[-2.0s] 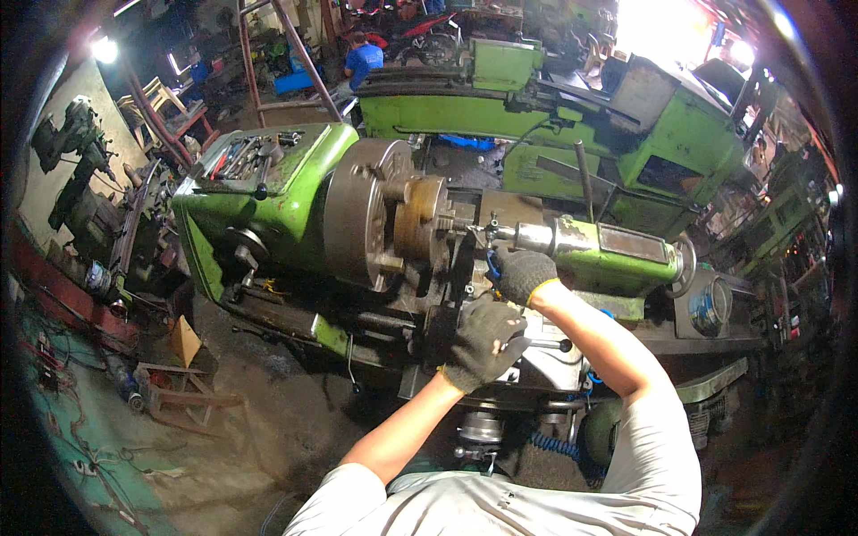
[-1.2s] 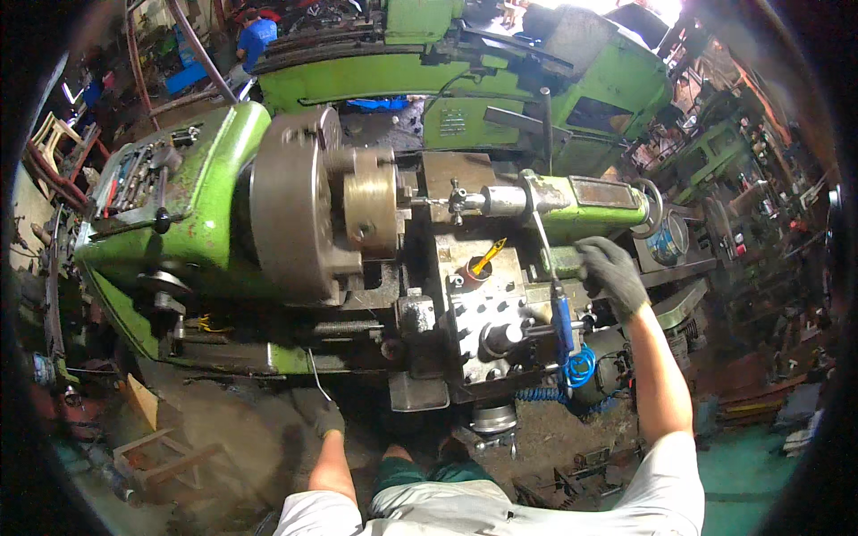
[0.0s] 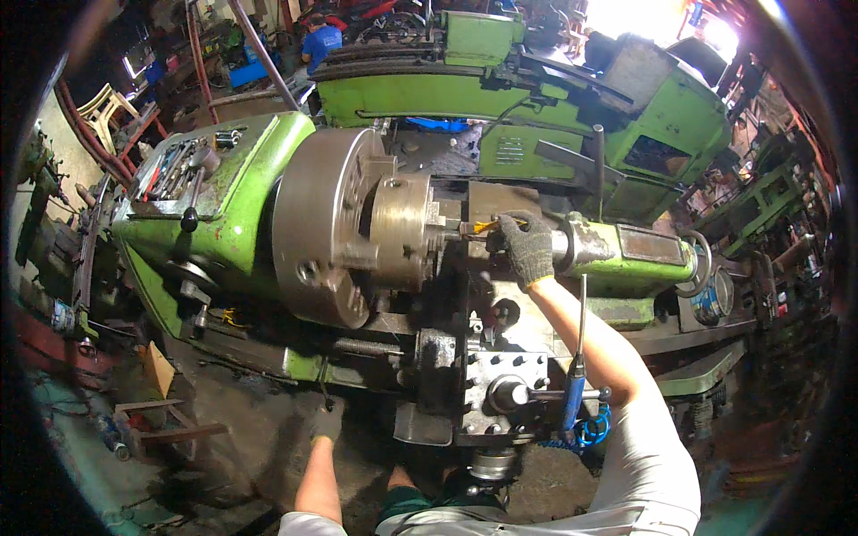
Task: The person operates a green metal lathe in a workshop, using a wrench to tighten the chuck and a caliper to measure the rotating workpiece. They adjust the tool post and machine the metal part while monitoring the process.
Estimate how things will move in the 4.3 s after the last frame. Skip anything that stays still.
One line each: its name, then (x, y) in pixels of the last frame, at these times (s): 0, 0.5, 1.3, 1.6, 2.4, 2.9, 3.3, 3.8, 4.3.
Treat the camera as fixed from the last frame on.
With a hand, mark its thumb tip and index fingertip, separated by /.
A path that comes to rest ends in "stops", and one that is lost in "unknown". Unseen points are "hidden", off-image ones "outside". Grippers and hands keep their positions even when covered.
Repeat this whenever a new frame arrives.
small yellow-handled brush: (481, 228) (479, 245) (522, 310) (520, 310) (529, 278) (472, 224) (470, 239) (475, 243) (491, 220)
left hand: (339, 403)/(327, 410) (355, 443)/(342, 442) (344, 405)/(331, 397) (359, 423)/(346, 423) (334, 407)/(343, 412) (299, 373)/(314, 371) (348, 420)/(338, 421) (359, 444)/(349, 444) (359, 439)/(352, 440)
right hand: (503, 218)/(503, 217) (495, 251)/(498, 244) (535, 317)/(532, 302) (526, 319)/(520, 305) (545, 274)/(546, 266) (491, 211)/(492, 211) (489, 248)/(490, 235) (497, 260)/(492, 245) (506, 191)/(511, 195)

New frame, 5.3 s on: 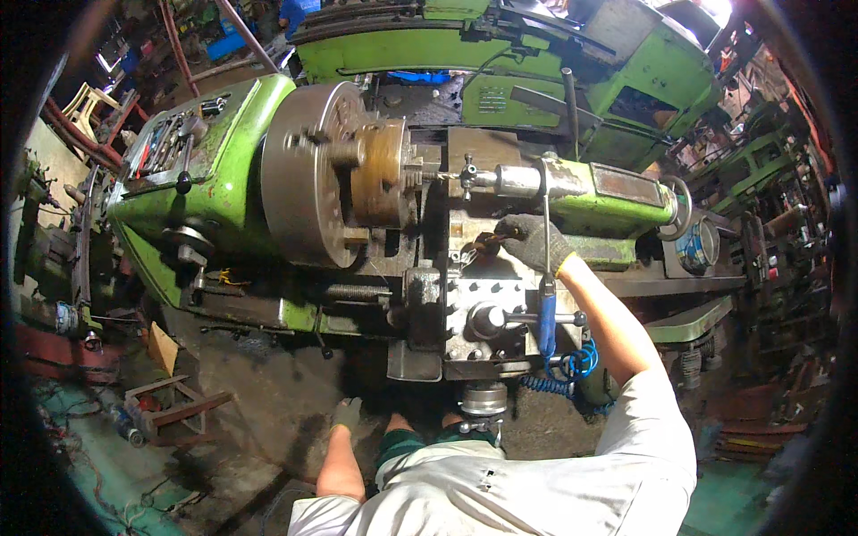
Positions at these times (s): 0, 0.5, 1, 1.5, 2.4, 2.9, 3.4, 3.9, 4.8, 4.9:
small yellow-handled brush: (499, 239) (503, 235) (444, 168) (459, 167) (452, 175) (448, 159) (465, 178) (486, 243) (448, 166) (448, 168)
left hand: (359, 401)/(355, 402) (364, 412)/(356, 412) (373, 420)/(360, 417) (368, 425)/(361, 421) (366, 439)/(358, 438) (353, 436)/(346, 440) (357, 440)/(350, 446) (354, 434)/(347, 438) (361, 438)/(356, 442) (361, 437)/(356, 440)
right hand: (505, 243)/(500, 232) (514, 221)/(514, 220) (476, 157)/(473, 161) (476, 159)/(475, 155) (464, 173)/(464, 165) (454, 132)/(463, 138) (475, 167)/(475, 163) (492, 244)/(485, 232) (462, 152)/(464, 151) (463, 155)/(464, 153)

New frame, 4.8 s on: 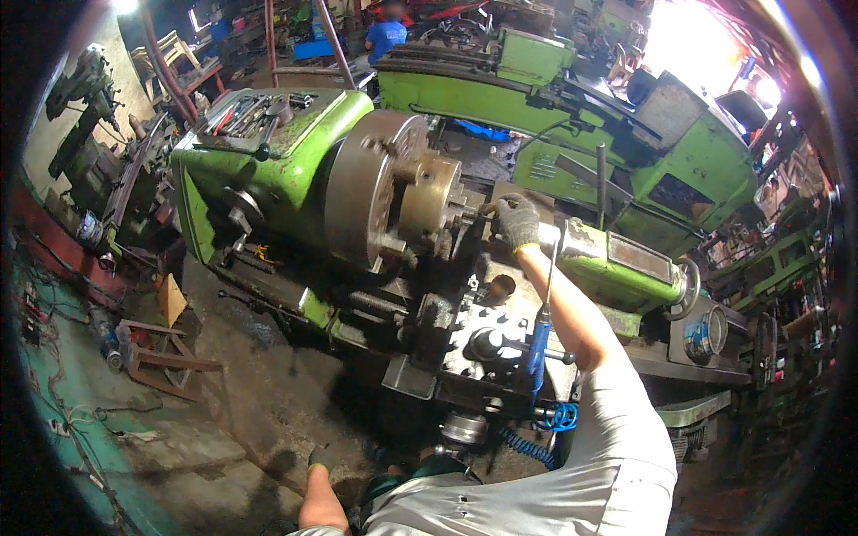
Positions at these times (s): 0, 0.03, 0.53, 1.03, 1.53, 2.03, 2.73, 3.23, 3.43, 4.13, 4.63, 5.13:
blue air blow gun: (538, 344) (538, 344) (538, 344) (538, 344) (538, 344) (540, 332) (563, 262) (511, 248) (508, 245) (502, 250) stops
small yellow-handled brush: (485, 209) (485, 210) (505, 277) (516, 287) (508, 290) stops
left hand: (334, 441)/(327, 445) (335, 439)/(328, 443) (329, 374)/(323, 374) (330, 341)/(322, 342) (331, 335)/(332, 336) (339, 339)/(329, 332) (368, 385)/(363, 383) (348, 409)/(343, 408) (363, 406)/(358, 407) (353, 437)/(352, 434) (359, 432)/(355, 428) (358, 432)/(357, 434)
right hand: (500, 201)/(502, 201) (500, 203)/(501, 202) (513, 280)/(515, 270) (516, 301)/(520, 282) (589, 358)/(601, 338) (534, 349)/(557, 326) (553, 274)/(560, 255) (504, 260)/(512, 241) stops

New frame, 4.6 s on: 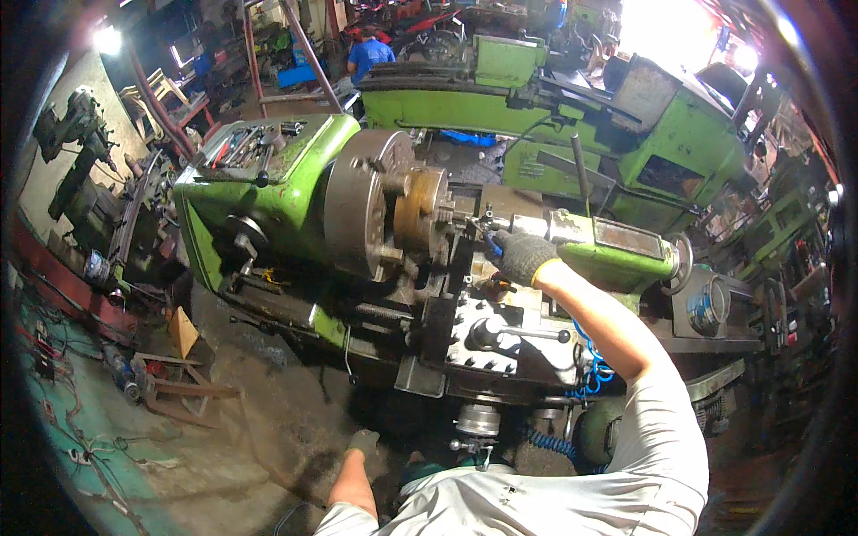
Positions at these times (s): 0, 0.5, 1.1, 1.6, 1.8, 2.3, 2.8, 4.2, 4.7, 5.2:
blue air blow gun: (495, 247) (495, 247) (492, 251) (490, 254) (490, 254) (487, 254) (488, 257) (489, 251) (487, 254) (554, 256)
left hand: (378, 440)/(374, 437) (378, 440)/(376, 443) (379, 438)/(377, 439) (377, 441)/(376, 443) (377, 441)/(378, 441) (374, 438)/(374, 436) (376, 448)/(373, 440) (360, 420)/(361, 420) (369, 424)/(365, 425) (360, 426)/(359, 426)
right hand: (495, 255)/(502, 241) (495, 254)/(502, 243) (492, 259)/(497, 240) (492, 262)/(501, 249) (495, 264)/(502, 249) (501, 272)/(499, 251) (505, 272)/(503, 260) (490, 265)/(500, 251) (499, 264)/(500, 254) (542, 265)/(551, 240)

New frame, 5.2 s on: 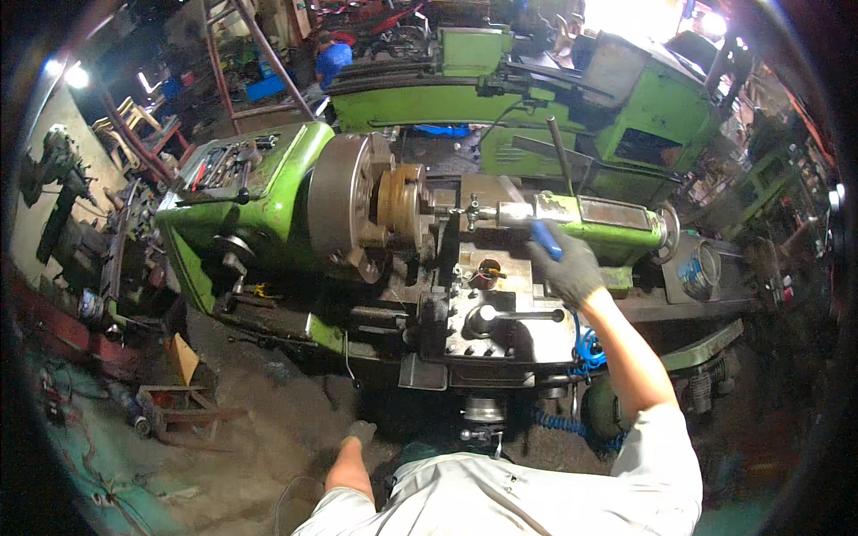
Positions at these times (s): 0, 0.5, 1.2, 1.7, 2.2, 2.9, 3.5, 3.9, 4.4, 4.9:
blue air blow gun: (546, 240) (540, 313) stops
small yellow-handled brush: (495, 272) (495, 272) (491, 260) (472, 201) (462, 215) (478, 202) (509, 259) (502, 263) (498, 269) (510, 244)
left hand: (375, 426)/(374, 427) (372, 392)/(368, 393) (344, 364)/(355, 369) (343, 375)/(347, 382) (385, 387)/(385, 394) (421, 330)/(419, 321) (489, 293)/(488, 253) (490, 289)/(494, 259) (483, 287)/(490, 263) (475, 280)/(485, 262)
right hand: (536, 250)/(542, 225) (562, 271)/(569, 240) (499, 264)/(505, 261) (485, 202)/(487, 198) (480, 233)/(478, 217) (487, 185)/(492, 186) (522, 263)/(517, 254) (515, 282)/(509, 264) (507, 275)/(503, 265) (530, 241)/(527, 238)

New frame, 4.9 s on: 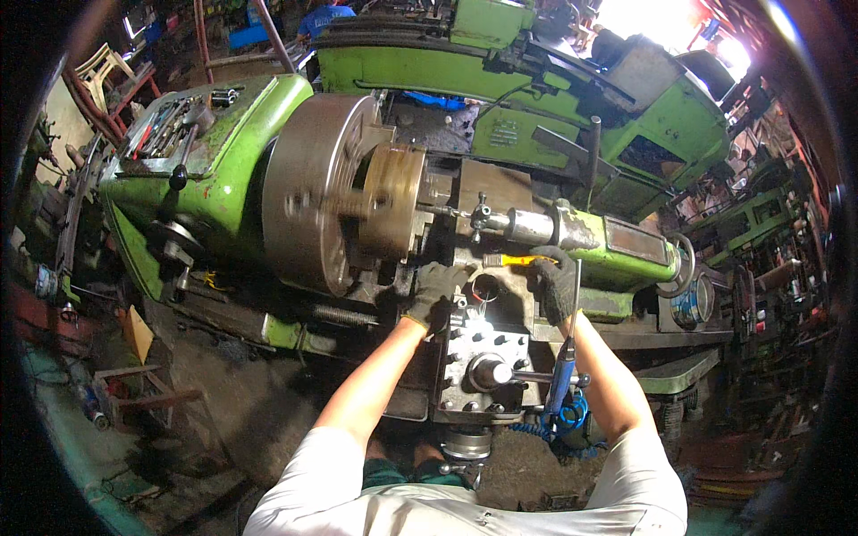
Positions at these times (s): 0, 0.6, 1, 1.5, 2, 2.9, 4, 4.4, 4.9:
small yellow-handled brush: (511, 260) (479, 204) (472, 197) (472, 201) (463, 230) (529, 274) (499, 289) stops
left hand: (456, 289)/(470, 268) (375, 360)/(375, 345) (352, 395)/(352, 384) (347, 399)/(347, 390) (349, 400)/(349, 392) (350, 442)/(343, 437) (340, 439)/(335, 436) (341, 435)/(336, 432) (333, 433)/(332, 429)
right hand: (535, 260)/(531, 254) (497, 206)/(499, 199) (489, 187)/(490, 186) (491, 191)/(492, 187) (482, 263)/(477, 240) (542, 267)/(543, 260) (633, 397)/(639, 390) (516, 492)/(511, 497) (500, 469)/(501, 474)

